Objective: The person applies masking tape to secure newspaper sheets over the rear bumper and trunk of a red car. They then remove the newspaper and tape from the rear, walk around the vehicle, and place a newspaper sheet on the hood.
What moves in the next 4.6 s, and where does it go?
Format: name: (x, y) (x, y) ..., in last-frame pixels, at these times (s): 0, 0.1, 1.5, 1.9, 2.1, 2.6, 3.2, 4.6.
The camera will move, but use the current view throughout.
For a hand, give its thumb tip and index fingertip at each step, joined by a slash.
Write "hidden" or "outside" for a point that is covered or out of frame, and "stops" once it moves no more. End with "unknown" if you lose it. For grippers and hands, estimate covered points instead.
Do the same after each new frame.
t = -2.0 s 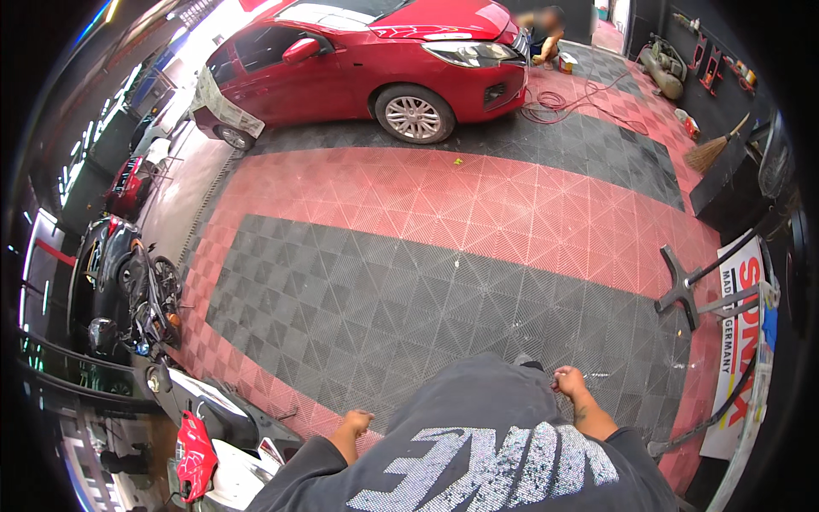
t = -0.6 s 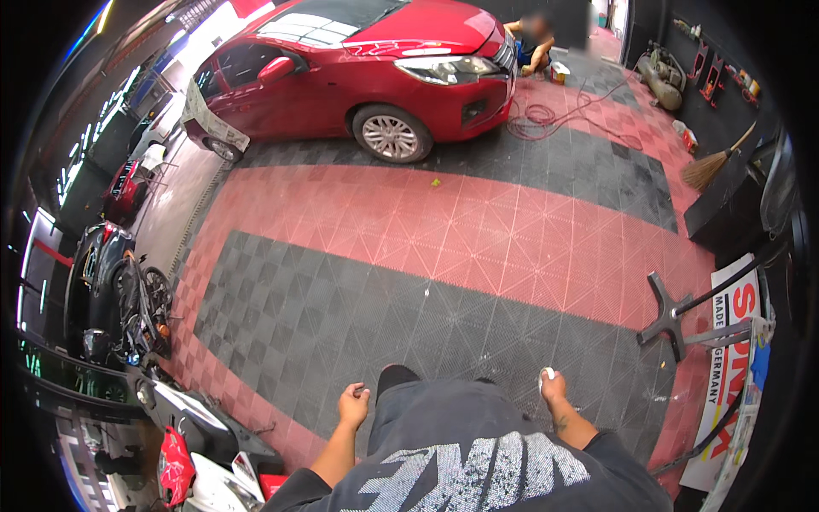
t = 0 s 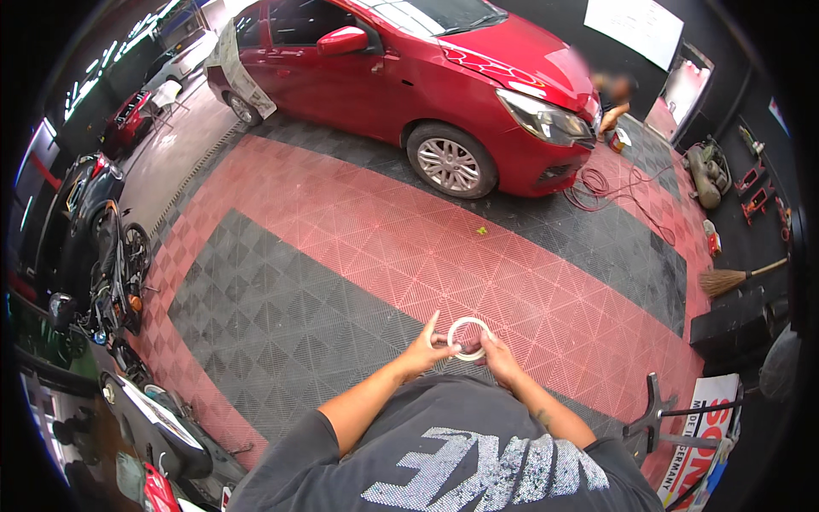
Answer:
roll of masking tape: (468, 338) (455, 320) (326, 240) (319, 230) (311, 239) (315, 241) hidden hidden
black smartphone: hidden hidden (433, 141) (440, 125) (444, 115) (460, 110) (531, 299) hidden
left hand: (456, 345)/(435, 312) (443, 320)/(426, 297) (338, 237)/(330, 244) (331, 228)/(325, 231) (322, 238)/(317, 239) (324, 244)/(320, 243) (351, 249)/(344, 248) (410, 276)/(401, 276)
right hand: (484, 331)/(473, 341) (469, 316)/(459, 328) (445, 147)/(449, 145) (437, 140)/(437, 126) (438, 129)/(442, 115) (457, 123)/(463, 116) (532, 297)/(540, 305) (550, 335)/(551, 341)

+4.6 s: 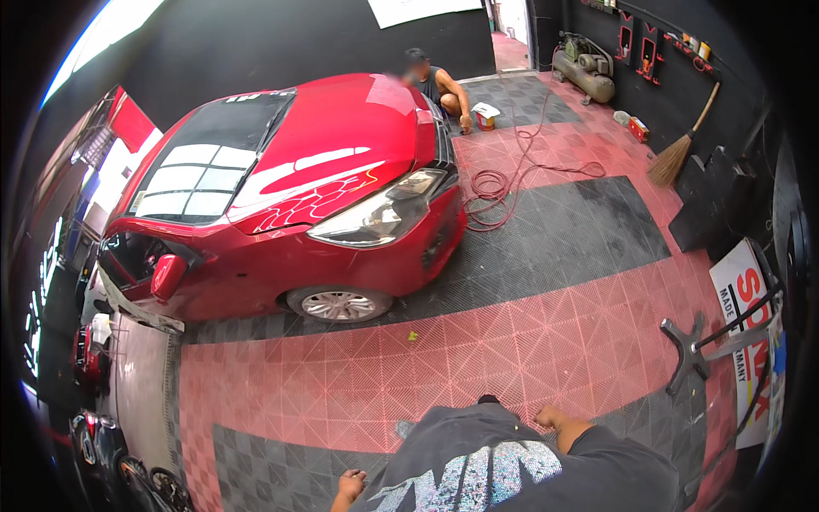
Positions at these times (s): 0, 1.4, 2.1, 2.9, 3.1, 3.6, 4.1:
left hand: (364, 472)/(359, 470) (376, 490)/(375, 485) outside outside outside outside outside
right hand: (530, 420)/(537, 418) (529, 409)/(532, 403) (419, 443)/(424, 408) (521, 451)/(535, 441) (544, 440)/(553, 432) (523, 457)/(527, 443) (520, 451)/(523, 437)

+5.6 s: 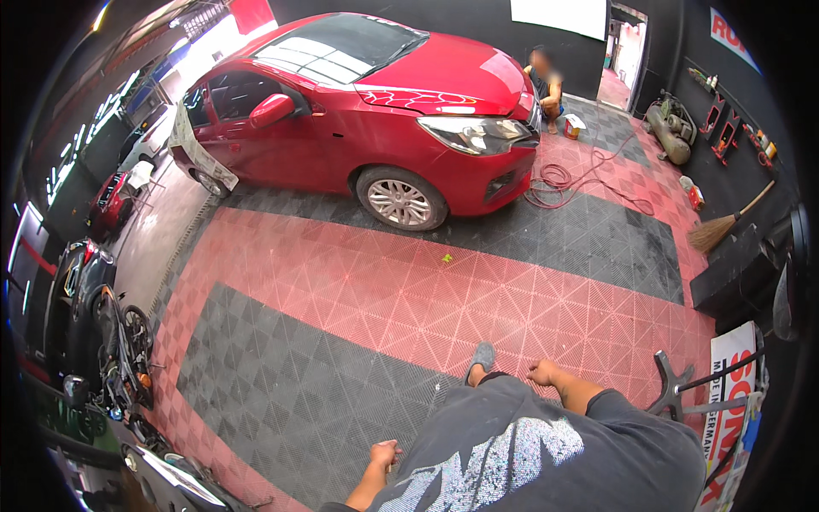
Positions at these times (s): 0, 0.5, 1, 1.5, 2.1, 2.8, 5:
left hand: (395, 441)/(397, 442) (396, 460)/(398, 461) (395, 459)/(397, 459) (394, 458)/(396, 459) (384, 444)/(386, 444) (397, 470)/(398, 470) (381, 453)/(382, 453)
right hand: (526, 377)/(529, 368) (520, 375)/(516, 379) (515, 374)/(517, 377) (516, 374)/(517, 379) (522, 382)/(524, 381) (514, 375)/(519, 373) unknown

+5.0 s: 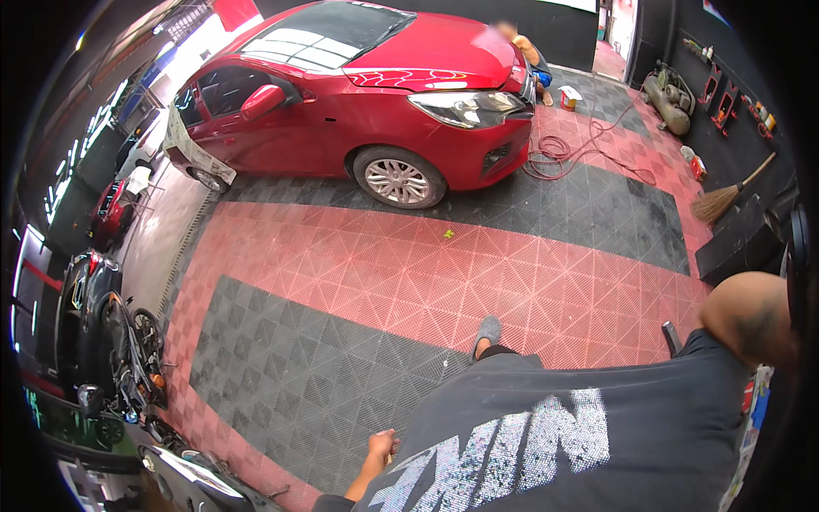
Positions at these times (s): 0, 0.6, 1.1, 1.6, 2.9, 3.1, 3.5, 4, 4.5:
left hand: (392, 430)/(393, 430) (404, 434)/(405, 436) (431, 427)/(430, 428) (478, 422)/(476, 425) (484, 444)/(480, 442) (482, 443)/(476, 442) (486, 446)/(480, 445) (487, 454)/(481, 453) (485, 453)/(478, 452)

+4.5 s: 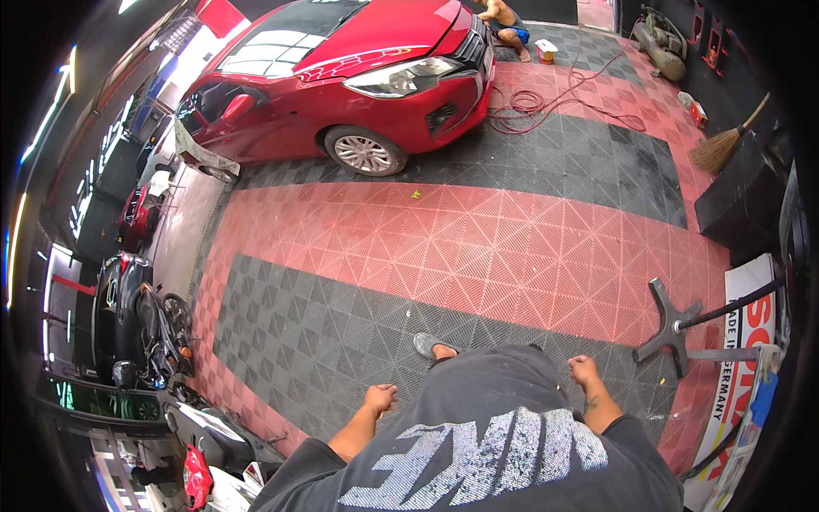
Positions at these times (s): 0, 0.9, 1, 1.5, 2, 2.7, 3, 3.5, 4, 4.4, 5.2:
left hand: (396, 387)/(395, 387) (397, 388)/(398, 390) (396, 390)/(398, 391) (391, 388)/(391, 389) (394, 380)/(392, 380) (389, 386)/(389, 386) (389, 382)/(387, 382) (388, 380)/(379, 376) (387, 380)/(377, 375) (383, 376)/(372, 368) (390, 381)/(379, 377)
right hand: (569, 362)/(570, 363) (576, 369)/(568, 373) (576, 368)/(568, 373) (568, 372)/(561, 376) (569, 374)/(563, 378) (564, 372)/(558, 376) (565, 373)/(559, 377) (565, 367)/(570, 363) (563, 366)/(568, 361) (562, 367)/(565, 363) (571, 356)/(569, 356)

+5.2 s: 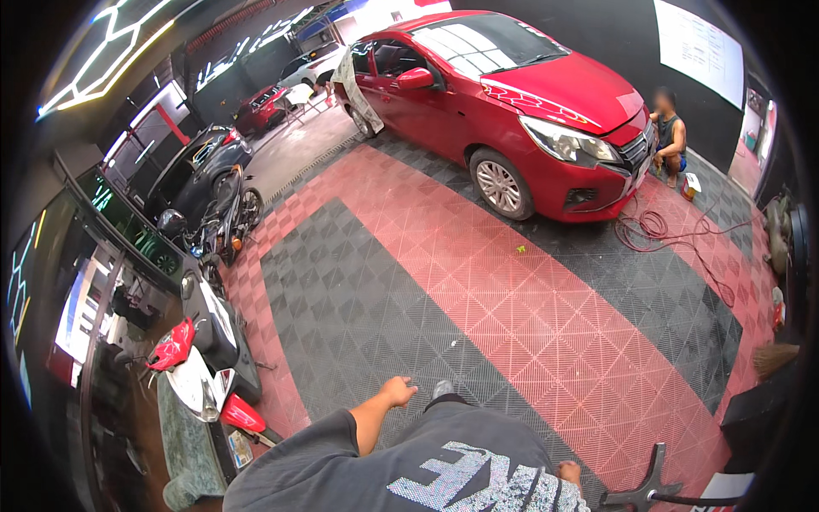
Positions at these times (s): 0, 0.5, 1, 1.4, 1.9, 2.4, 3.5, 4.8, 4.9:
roll of masking tape: hidden (373, 400) (324, 407) (358, 400) hidden hidden (373, 481) (379, 482) (383, 487)
newspaper sheet with blue logo: hidden hidden outside outside outside outside (277, 431) (293, 436) (292, 437)
left hand: (416, 389)/(407, 380) (383, 399)/(370, 386) (304, 387)/(313, 380) (288, 473)/(293, 475) outside outside (303, 452)/(301, 451) (286, 454)/(285, 449) (284, 454)/(285, 446)
right hand: (562, 463)/(560, 461) (546, 445)/(546, 443) (335, 392)/(337, 378) (344, 388)/(349, 387) (412, 386)/(413, 387) (343, 441)/(346, 444) (342, 485)/(359, 462) (344, 474)/(349, 473) (346, 476)/(352, 476)

